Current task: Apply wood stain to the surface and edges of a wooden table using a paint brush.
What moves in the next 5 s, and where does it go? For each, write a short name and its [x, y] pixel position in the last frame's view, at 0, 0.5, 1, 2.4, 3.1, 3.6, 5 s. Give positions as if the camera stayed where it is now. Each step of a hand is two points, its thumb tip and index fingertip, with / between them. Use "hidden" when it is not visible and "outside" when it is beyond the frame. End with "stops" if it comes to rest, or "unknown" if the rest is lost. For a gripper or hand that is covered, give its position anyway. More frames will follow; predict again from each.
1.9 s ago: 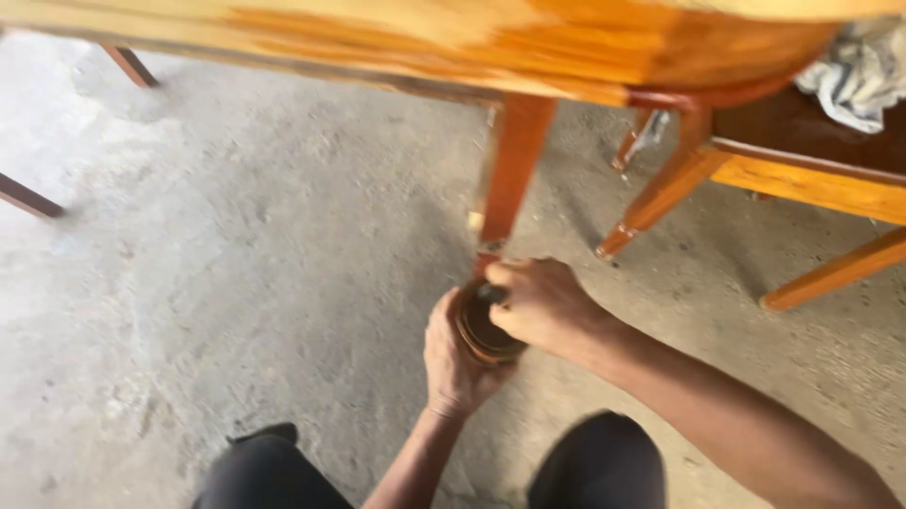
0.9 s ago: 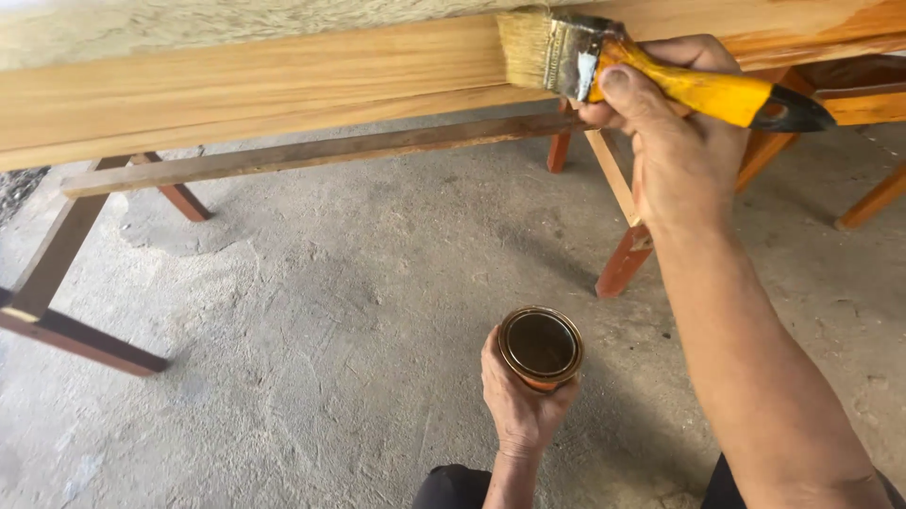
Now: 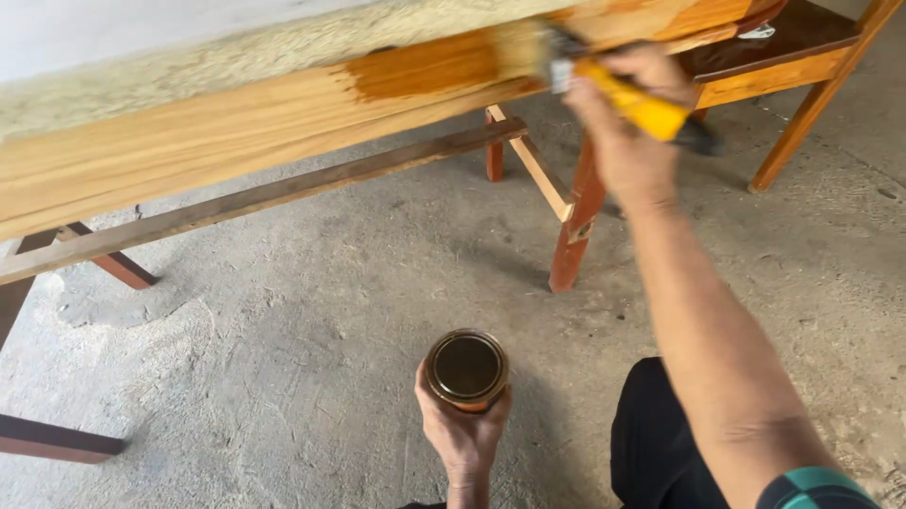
yellow-handled paint brush: [602, 82] [586, 126] [759, 88] [768, 93] [639, 99] [685, 71] [587, 115]
open orange can of wood stain: [467, 372] [472, 367] [476, 365] [474, 379] [482, 369] [490, 364] [487, 351]
left hand: [506, 384]/[430, 356] [510, 379]/[437, 353] [511, 376]/[441, 351] [506, 382]/[438, 360] [518, 372]/[445, 354] [525, 366]/[449, 351] [524, 360]/[444, 345]
right hand: [575, 82]/[598, 83] [573, 107]/[591, 118] [728, 84]/[744, 85] [752, 88]/[760, 89] [632, 95]/[648, 92] [671, 50]/[682, 67] [585, 108]/[576, 115]

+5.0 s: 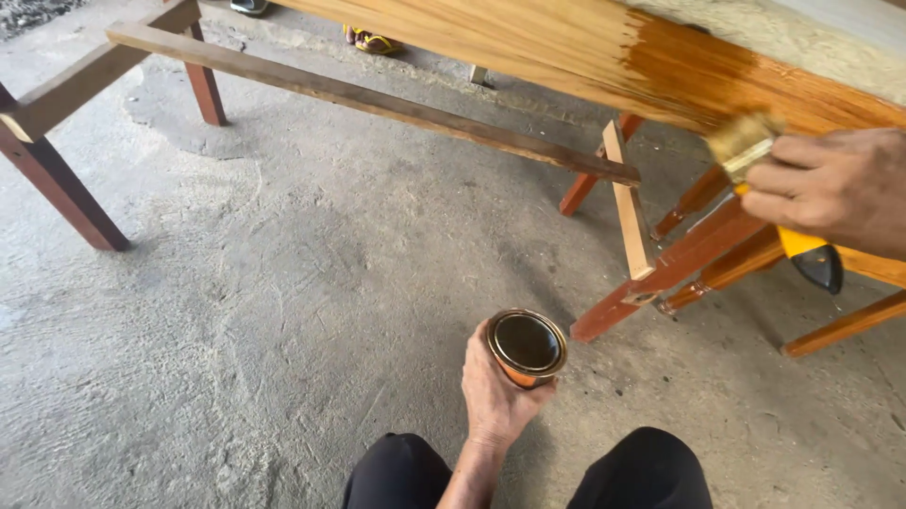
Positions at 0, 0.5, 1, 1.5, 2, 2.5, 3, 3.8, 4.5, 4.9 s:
yellow-handled paint brush: [772, 198] [514, 159] [633, 73] [692, 74] [628, 183] [830, 225] [841, 229] outside [777, 158] outside
open orange can of wood stain: [525, 349] [524, 347] [523, 347] [525, 351] [513, 351] [510, 350] [497, 364] [492, 367] [494, 361] [499, 364]
left hand: [554, 378]/[491, 320] [552, 378]/[494, 318] [552, 380]/[494, 318] [553, 379]/[497, 318] [541, 380]/[486, 321] [540, 378]/[487, 319] [529, 387]/[476, 325] [521, 393]/[474, 328] [523, 393]/[476, 327] [530, 391]/[478, 326]
right hand: [775, 190]/[760, 192] [526, 132]/[533, 128] [600, 106]/[610, 82] [667, 111]/[678, 88] [619, 154]/[632, 161] [820, 196]/[823, 233] [832, 206]/[843, 210] outside [768, 134]/[791, 154] outside

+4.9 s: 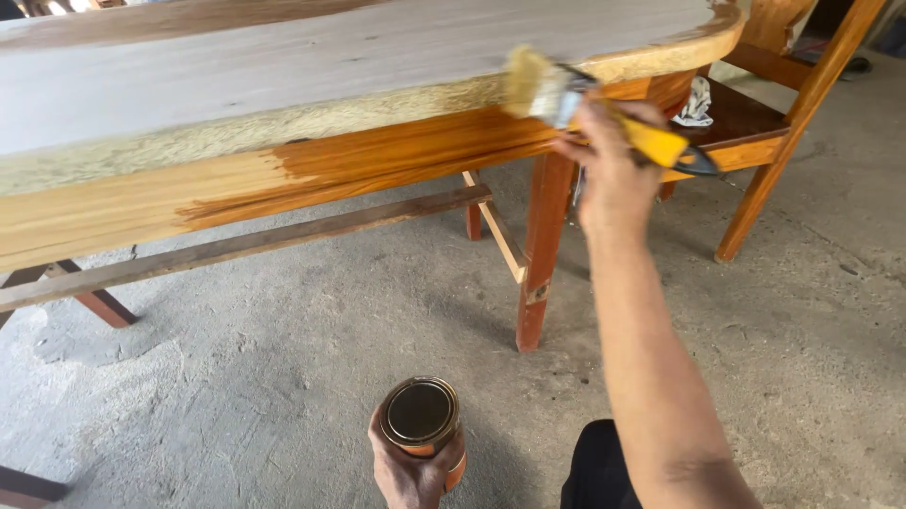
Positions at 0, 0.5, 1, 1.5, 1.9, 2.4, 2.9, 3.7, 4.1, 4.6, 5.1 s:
yellow-handled paint brush: [609, 119] [457, 166] [395, 138] [445, 131] [514, 127] [613, 117] [735, 94] [635, 133] [714, 145] [430, 208] [547, 174]
open orange can of wood stain: [422, 423] [422, 418] [420, 419] [421, 418] [422, 415] [424, 415] [430, 411] [468, 409] [477, 400] [443, 397] [406, 430]
left hand: [458, 431]/[387, 400] [460, 428]/[388, 391] [457, 423]/[385, 391] [459, 427]/[387, 391] [461, 428]/[388, 391] [465, 430]/[394, 389] [468, 422]/[397, 383] [503, 417]/[440, 383] [511, 406]/[439, 380] [475, 412]/[409, 377] [434, 449]/[378, 405]
right hand: [593, 104]/[602, 105] [439, 144]/[461, 155] [368, 131]/[377, 135] [417, 127]/[430, 128] [492, 121]/[507, 121] [591, 103]/[609, 104] [715, 76]/[733, 82] [621, 144]/[630, 141] [695, 129]/[714, 138] [408, 192]/[431, 192] [518, 166]/[538, 166]

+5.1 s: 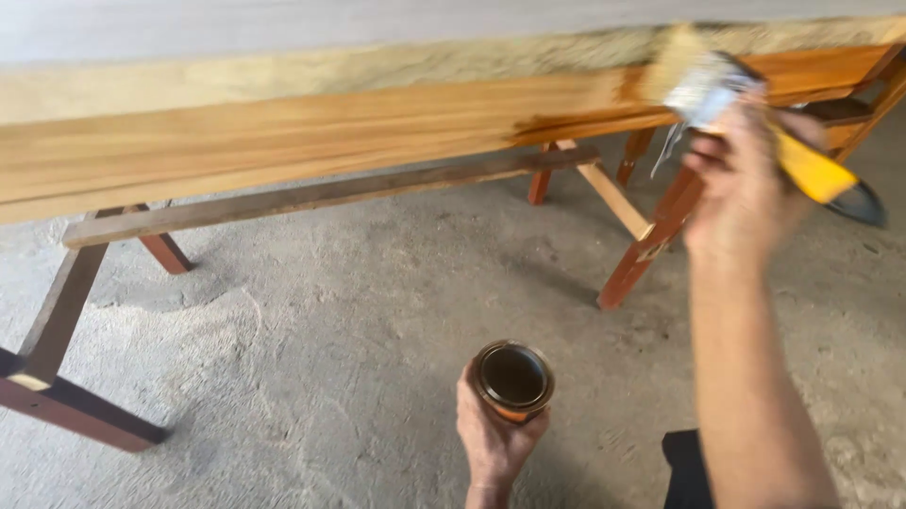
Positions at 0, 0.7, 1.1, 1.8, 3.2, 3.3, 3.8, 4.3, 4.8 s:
yellow-handled paint brush: [764, 127] [531, 383] [544, 414] [504, 371] [583, 91] [611, 89] [746, 103] [844, 117] [473, 129]
open orange can of wood stain: [511, 383] [520, 396] [522, 398] [486, 384] [477, 370] [477, 370] [476, 382] [478, 380] [482, 373]
left hand: [541, 403]/[480, 356] [541, 432]/[489, 359] [538, 434]/[487, 359] [473, 373]/[453, 355] [501, 393]/[441, 342] [504, 391]/[443, 341] [507, 404]/[464, 345] [502, 405]/[461, 345] [509, 399]/[444, 344]
right hand: [732, 115]/[749, 118] [522, 395]/[519, 377] [537, 415]/[535, 401] [506, 377]/[513, 366] [563, 83]/[570, 75] [594, 78]/[599, 70] [731, 92]/[745, 90] [829, 93]/[846, 108] [456, 100]/[483, 108]

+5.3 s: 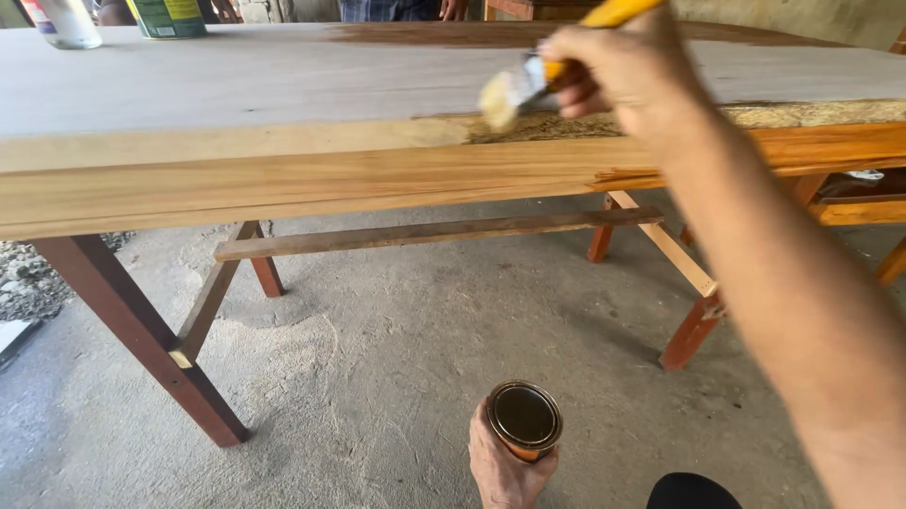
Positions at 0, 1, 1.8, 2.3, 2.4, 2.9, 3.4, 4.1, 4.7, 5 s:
yellow-handled paint brush: [566, 59] [484, 195] [488, 233] [725, 168] [724, 174] [487, 236] [674, 169] [585, 171] [485, 219] [539, 225]
open orange can of wood stain: [524, 421] [516, 429] [521, 428] [524, 426] [524, 423] [521, 425] [522, 421] [515, 420] [512, 423] [505, 431]
left hand: [552, 447]/[486, 398] [543, 458]/[480, 402] [550, 454]/[486, 397] [552, 451]/[486, 399] [552, 450]/[486, 399] [552, 451]/[487, 400] [551, 447]/[485, 399] [545, 446]/[477, 398] [539, 450]/[478, 397] [535, 460]/[473, 402]
right hand: [551, 43]/[556, 42] [463, 190]/[476, 189] [488, 203]/[502, 210] [701, 158]/[715, 160] [698, 163]/[711, 169] [474, 230]/[486, 230] [650, 174]/[661, 159] [568, 188]/[576, 173] [465, 220]/[483, 220] [520, 224]/[528, 221]

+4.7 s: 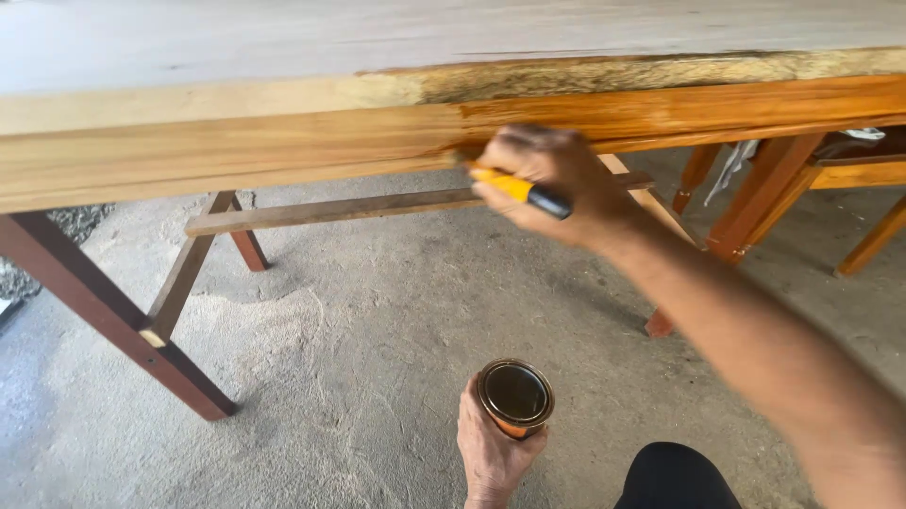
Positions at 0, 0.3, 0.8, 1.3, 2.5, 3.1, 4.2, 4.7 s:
yellow-handled paint brush: [503, 182] [558, 192] [558, 225] [816, 162] [864, 194] [705, 215] [499, 275] [365, 301]
open orange can of wood stain: [514, 399] [506, 407] [502, 409] [490, 411] hidden [491, 434] [331, 463] [353, 461]
left hand: [541, 426]/[479, 371] [535, 436]/[473, 376] [530, 439]/[475, 376] [522, 441]/[472, 380] unknown
right hand: [480, 183]/[500, 184] [537, 190]/[545, 188] [549, 201]/[566, 201] [790, 147]/[807, 158] [872, 185]/[871, 194] [715, 211]/[709, 210] [485, 256]/[504, 257] [344, 263]/[368, 265]

